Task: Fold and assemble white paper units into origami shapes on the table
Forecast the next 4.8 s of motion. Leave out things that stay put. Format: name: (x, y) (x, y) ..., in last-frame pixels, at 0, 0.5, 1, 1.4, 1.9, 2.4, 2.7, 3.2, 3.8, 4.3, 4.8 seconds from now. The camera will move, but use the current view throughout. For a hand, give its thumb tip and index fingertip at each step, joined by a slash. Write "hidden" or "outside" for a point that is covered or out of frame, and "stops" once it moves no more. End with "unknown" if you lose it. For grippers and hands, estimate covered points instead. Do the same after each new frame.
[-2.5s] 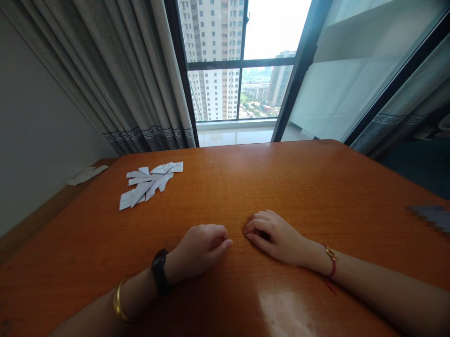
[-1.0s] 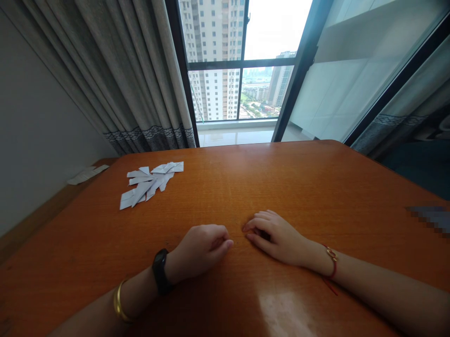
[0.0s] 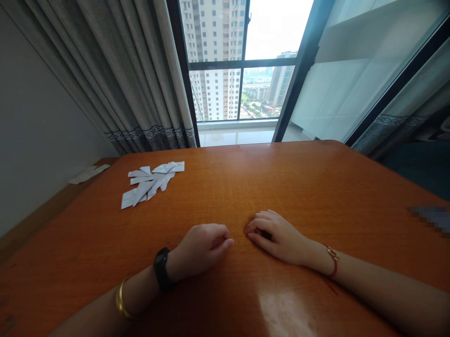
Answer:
pile of white folded paper pieces: (153, 183) (153, 183) (153, 183) (153, 183) (153, 183) (153, 183) (153, 183) (153, 183) (197, 184) (234, 199) (234, 194)
left hand: (230, 242)/(225, 247) (230, 242)/(225, 247) (229, 243)/(224, 248) (230, 242)/(225, 247) (229, 242)/(224, 248) (229, 243)/(224, 248) (229, 243)/(224, 248) (192, 180)/(185, 173) (208, 184)/(208, 177) (231, 208)/(226, 189) (220, 207)/(221, 191)
right hand: (250, 234)/(249, 237) (251, 235)/(249, 237) (251, 235)/(250, 238) (251, 235)/(249, 238) (251, 235)/(249, 238) (251, 235)/(249, 238) (251, 235)/(249, 238) (249, 234)/(248, 237) (251, 226)/(248, 227) (254, 211)/(246, 200) (258, 204)/(255, 198)

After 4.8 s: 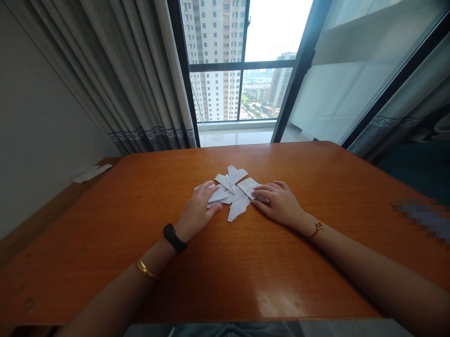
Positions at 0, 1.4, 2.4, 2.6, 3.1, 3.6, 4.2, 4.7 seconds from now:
stack of white paper hearts: hidden (236, 175) (195, 189) (194, 190) (198, 193) (215, 195) (223, 197) (223, 197)
left hand: (219, 204)/(220, 189) (215, 195)/(215, 196) (209, 200)/(209, 192) (206, 200)/(204, 192) (222, 203)/(218, 194) (229, 209)/(231, 200) (219, 207)/(218, 206) (226, 211)/(222, 206)
right hand: (254, 202)/(252, 196) (247, 193)/(249, 188) (228, 199)/(233, 198) (226, 182)/(236, 180) (231, 179)/(233, 189) (224, 208)/(233, 213) (228, 205)/(230, 206) (226, 208)/(229, 211)

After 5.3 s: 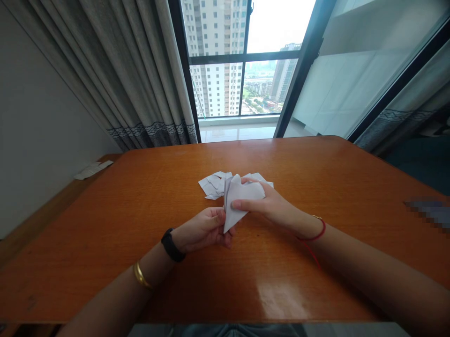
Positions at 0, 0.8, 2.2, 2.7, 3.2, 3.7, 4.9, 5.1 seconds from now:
stack of white paper hearts: (239, 198) (239, 199) (286, 152) stops
stack of folded white paper squares: hidden hidden (262, 187) (262, 186) (233, 206) (228, 210) stops
left hand: (226, 212)/(234, 225) (238, 212)/(237, 217) (237, 217)/(236, 208) (238, 217)/(239, 215) (232, 202)/(236, 196) (223, 201)/(229, 198) (220, 196)/(230, 195) (232, 204)/(233, 199)
right hand: (233, 205)/(234, 192) (237, 199)/(229, 188) (290, 147)/(305, 147) (255, 189)/(264, 184) (244, 195)/(247, 200) (263, 190)/(267, 182) (239, 200)/(246, 201) (237, 200)/(245, 202)

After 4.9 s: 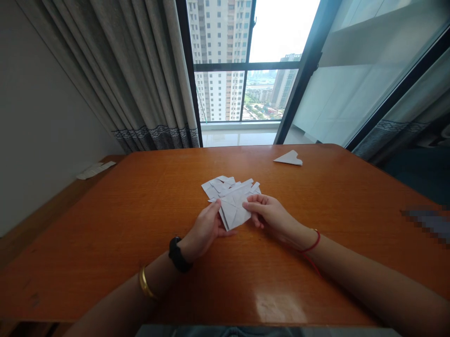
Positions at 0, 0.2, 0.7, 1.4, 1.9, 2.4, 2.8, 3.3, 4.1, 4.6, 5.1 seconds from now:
pile of white folded paper pieces: (226, 187) (226, 187) (226, 187) (229, 190) (243, 192) stops
stack of folded white paper squares: (234, 210) (234, 212) (208, 195) (194, 188) (191, 187) (191, 187) (189, 187) (231, 204) (244, 212) stops
left hand: (223, 200)/(232, 199) (235, 207)/(235, 202) (208, 195)/(209, 186) (190, 190)/(194, 184) (188, 189)/(191, 183) (189, 189)/(192, 184) (187, 188)/(189, 183) (224, 197)/(223, 192) (238, 213)/(238, 205) (232, 216)/(238, 215) (228, 214)/(234, 218)
right hand: (242, 203)/(248, 205) (240, 204)/(247, 206) (251, 196)/(250, 187) (236, 187)/(231, 185) (217, 202)/(223, 189) (212, 198)/(216, 188) (211, 193)/(213, 185) (248, 200)/(242, 197) (246, 208)/(252, 203) (246, 214)/(241, 211) (249, 212)/(245, 212)

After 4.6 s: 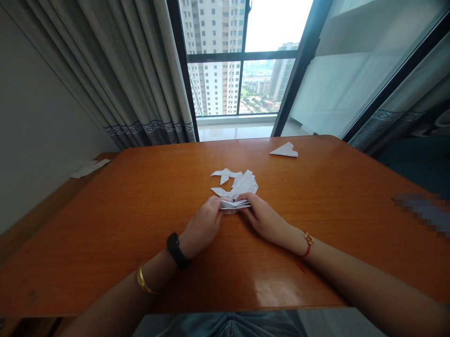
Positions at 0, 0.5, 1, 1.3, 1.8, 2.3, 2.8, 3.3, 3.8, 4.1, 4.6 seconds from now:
stack of folded white paper squares: (234, 203) (236, 201) (236, 205) (236, 201) (294, 166) (290, 164) stops
long folded white paper strip: hidden hidden hidden hidden (243, 183) (243, 183) (241, 189) (238, 185) (198, 182) (222, 193) (208, 185)
long folded white paper strip: hidden hidden hidden hidden hidden hidden hidden (255, 180) (254, 173) (231, 195) (216, 185)
left hand: (228, 209)/(234, 208) (224, 207)/(230, 211) (233, 212)/(234, 208) (229, 206)/(226, 214) (231, 205)/(231, 203) (229, 206)/(229, 204) (225, 201)/(224, 203) (238, 213)/(237, 202) (206, 185)/(207, 188) (238, 209)/(240, 203) (212, 187)/(210, 188)
right hand: (241, 207)/(236, 204) (245, 205)/(240, 205) (244, 207)/(238, 209) (241, 207)/(239, 208) (297, 168)/(302, 173) (295, 165)/(299, 168) (247, 197)/(234, 183) (251, 185)/(247, 185) (255, 175)/(264, 180) (234, 198)/(235, 201) (251, 193)/(245, 180)

